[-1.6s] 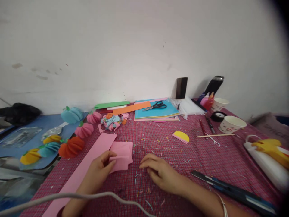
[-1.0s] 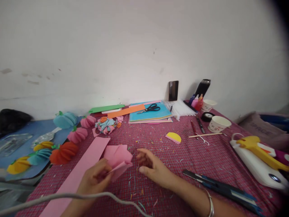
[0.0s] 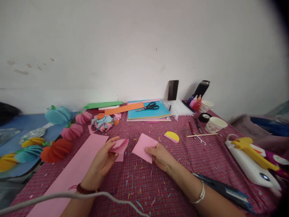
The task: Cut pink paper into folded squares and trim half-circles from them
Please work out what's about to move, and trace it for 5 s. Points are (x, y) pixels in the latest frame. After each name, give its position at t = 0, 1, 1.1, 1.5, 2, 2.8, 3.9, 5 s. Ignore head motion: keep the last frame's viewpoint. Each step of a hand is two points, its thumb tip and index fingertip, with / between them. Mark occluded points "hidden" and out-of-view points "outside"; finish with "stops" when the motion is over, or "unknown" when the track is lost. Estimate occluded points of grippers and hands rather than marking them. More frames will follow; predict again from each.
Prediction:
stack of pink paper squares: (144, 148) (137, 161) (139, 163) (138, 162) (137, 160) (114, 153) (131, 131) (153, 143)
left hand: (117, 142)/(118, 137) (134, 152)/(133, 159) (136, 156)/(133, 161) (133, 158)/(130, 164) (134, 154)/(131, 148) (108, 157)/(115, 145) (135, 138)/(133, 131) (127, 143)/(125, 136)
right hand: (143, 150)/(143, 144) (144, 156)/(137, 156) (142, 157)/(136, 157) (142, 154)/(142, 153) (140, 155)/(143, 156) (142, 156)/(140, 155) (150, 140)/(148, 134) (156, 133)/(155, 134)

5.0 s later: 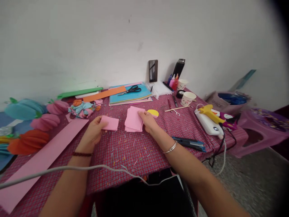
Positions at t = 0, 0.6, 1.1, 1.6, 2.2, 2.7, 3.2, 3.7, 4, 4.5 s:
stack of pink paper squares: (134, 119) (127, 120) (129, 121) (129, 121) (131, 120) (128, 123) (120, 117) stops
left hand: (108, 123)/(106, 118) (128, 126)/(125, 120) (127, 125)/(114, 110) (124, 127)/(125, 124) (108, 123)/(107, 117) (126, 126)/(127, 122) (118, 122)/(119, 116) (117, 121)/(117, 117) stops
right hand: (136, 111)/(136, 112) (131, 114)/(130, 114) (127, 119)/(126, 117) (127, 120)/(126, 119) (131, 114)/(132, 114) (131, 112)/(128, 117) (131, 114)/(133, 118) (132, 115)/(134, 117) (140, 110)/(140, 112) (136, 113)/(136, 115)

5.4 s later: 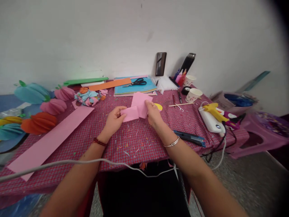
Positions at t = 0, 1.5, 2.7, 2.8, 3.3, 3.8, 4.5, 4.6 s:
stack of pink paper squares: (139, 107) (129, 123) (134, 119) (133, 117) (140, 104) (130, 119) (135, 124) (135, 125)
left hand: (128, 116)/(128, 109) (126, 113)/(123, 121) (133, 125)/(130, 119) (134, 124)/(131, 120) (125, 109)/(128, 109) (126, 114)/(127, 112) (128, 117)/(127, 114) (132, 124)/(131, 112)
right hand: (145, 100)/(142, 103) (129, 120)/(133, 127) (134, 114)/(136, 117) (135, 112)/(135, 114) (144, 100)/(143, 100) (133, 118)/(129, 112) (136, 121)/(136, 118) (136, 124)/(136, 119)

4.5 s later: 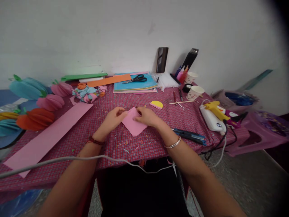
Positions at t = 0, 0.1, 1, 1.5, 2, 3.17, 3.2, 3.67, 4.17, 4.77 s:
stack of pink paper squares: (134, 122) (135, 122) (118, 105) stops
long pink paper strips: (50, 136) (50, 136) (50, 136) (89, 134) (137, 137) (137, 110) (137, 110) (143, 135) (141, 140) (136, 126)
left hand: (128, 114)/(126, 111) (132, 121)/(130, 109) (106, 105)/(100, 94) (96, 141)/(98, 139) (109, 144)/(116, 134) (122, 121)/(125, 120) (121, 125)/(125, 125) (140, 148)/(144, 149) unknown
right hand: (135, 119)/(136, 115) (135, 121)/(136, 116) (134, 111)/(132, 109) (135, 130)/(128, 125) (151, 125)/(148, 118) (146, 103)/(146, 100) (146, 103)/(146, 100) (141, 113)/(139, 110) (146, 122)/(140, 117) (146, 130)/(141, 127)

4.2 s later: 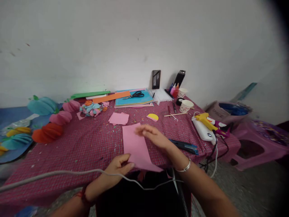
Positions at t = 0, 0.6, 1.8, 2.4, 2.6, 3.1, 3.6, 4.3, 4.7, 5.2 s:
long pink paper strips: (137, 149) (135, 137) (135, 138) (134, 138) (134, 138) (136, 137) (136, 134) (137, 137) (136, 139) (137, 141)
blue and black utility knife: (183, 146) (183, 146) (183, 146) (183, 146) (183, 146) (183, 146) (183, 146) (183, 146) (173, 142) (162, 147)
right hand: (142, 134)/(137, 129) (143, 141)/(138, 138) (145, 143)/(139, 139) (145, 144)/(138, 140) (144, 143)/(139, 139) (144, 139)/(139, 136) (139, 150)/(135, 141) (142, 178)/(143, 152) (178, 145)/(174, 138) (168, 149)/(163, 143)

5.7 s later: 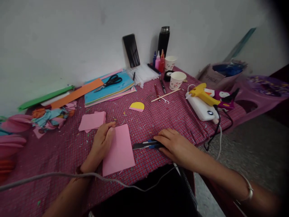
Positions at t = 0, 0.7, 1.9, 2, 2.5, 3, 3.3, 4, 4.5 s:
long pink paper strips: (118, 150) (117, 159) (123, 151) (125, 147) (123, 147) (123, 148) (123, 147) (124, 147) (127, 147)
blue and black utility knife: (153, 144) (152, 140) (152, 153) (153, 144) (155, 144) (155, 149) (156, 151) (151, 158) (147, 158)
left hand: (112, 129)/(116, 125) (117, 134)/(117, 137) (124, 132)/(120, 135) (123, 128)/(119, 132) (136, 151)/(139, 133) (136, 151)/(138, 131) (137, 150)/(138, 131) (137, 151)/(137, 131) (128, 137)/(129, 124)
right hand: (160, 147)/(152, 141) (159, 144)/(153, 138) (159, 155)/(150, 150) (160, 147)/(151, 143) (161, 146)/(153, 141) (162, 152)/(153, 145) (161, 154)/(152, 146) (156, 161)/(147, 153) (152, 162)/(143, 154)

